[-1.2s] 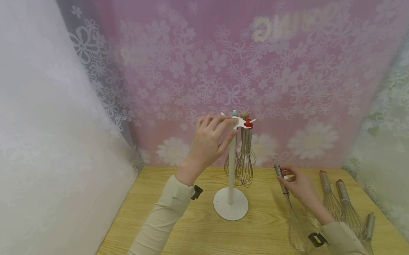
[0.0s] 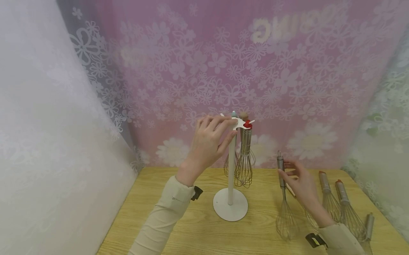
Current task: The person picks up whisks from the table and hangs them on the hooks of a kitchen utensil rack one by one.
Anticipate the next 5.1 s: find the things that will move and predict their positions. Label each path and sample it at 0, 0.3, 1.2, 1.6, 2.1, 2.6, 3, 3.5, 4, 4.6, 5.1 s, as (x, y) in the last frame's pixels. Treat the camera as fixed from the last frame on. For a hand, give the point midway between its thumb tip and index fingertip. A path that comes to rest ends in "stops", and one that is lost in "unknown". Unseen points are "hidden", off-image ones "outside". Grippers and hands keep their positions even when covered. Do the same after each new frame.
steel whisk with loop handle: (284, 195) (283, 190) (282, 185) (280, 184) (280, 183) (279, 181) (277, 179) (275, 178) (271, 177) (267, 173) (265, 171)
right hand: (284, 166) (286, 163) (288, 161) (288, 161) (286, 160) (285, 159) (282, 156) (280, 154) (276, 152) (270, 148) (268, 145)

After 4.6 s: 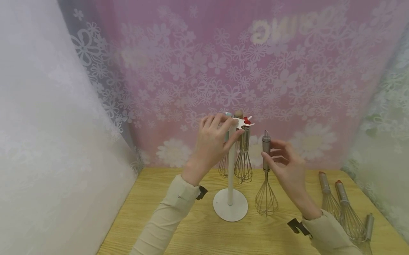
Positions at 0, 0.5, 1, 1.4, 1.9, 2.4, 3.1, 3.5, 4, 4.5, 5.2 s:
steel whisk with loop handle: (267, 173) (265, 171) (263, 169) (261, 167) (257, 165) (253, 165) (248, 163) stops
left hand: (244, 129) (244, 130) (243, 129) (243, 129) (244, 129) (244, 129) (243, 129) (243, 129) (240, 124) (236, 126) (236, 126)
right hand: (270, 149) (267, 145) (265, 143) (263, 141) (258, 140) (253, 140) (251, 141) (251, 141) (250, 141) (250, 142) (262, 141)

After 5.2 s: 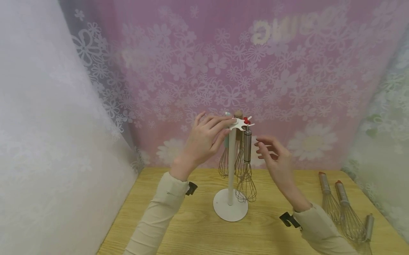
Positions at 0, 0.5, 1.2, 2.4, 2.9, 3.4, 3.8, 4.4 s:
right hand: (262, 141) (274, 143) (281, 148) (286, 166) (289, 175) (291, 181) stops

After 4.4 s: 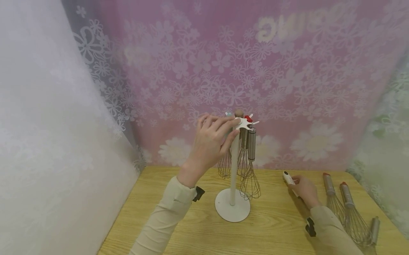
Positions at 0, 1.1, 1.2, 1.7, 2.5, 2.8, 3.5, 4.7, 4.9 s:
small white-handled whisk: (297, 194) (298, 184) (298, 183) (297, 179) (291, 176) (290, 175) (288, 172) (285, 171) (283, 170)
right hand: (295, 181) (295, 169) (295, 168) (297, 161) (292, 157) (291, 157) (289, 154) (286, 152) (285, 151)

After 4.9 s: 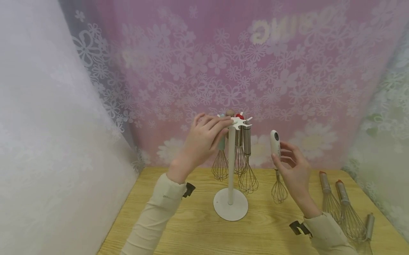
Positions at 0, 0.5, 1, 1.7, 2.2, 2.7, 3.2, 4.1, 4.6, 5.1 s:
small white-handled whisk: (277, 166) (274, 166) (269, 164) (264, 159) (260, 158) (254, 158) (249, 156) (249, 155) (249, 151) (249, 151)
right hand: (280, 150) (278, 149) (272, 147) (265, 140) (262, 139) (256, 139) (253, 140) (256, 141) (259, 141) (263, 141)

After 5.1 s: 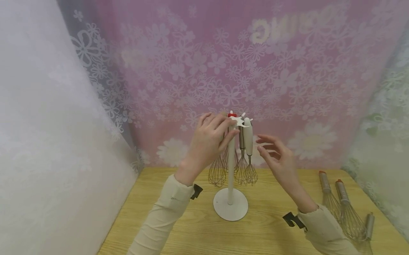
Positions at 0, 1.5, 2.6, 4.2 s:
right hand: (263, 142) (301, 141) (319, 159) unknown

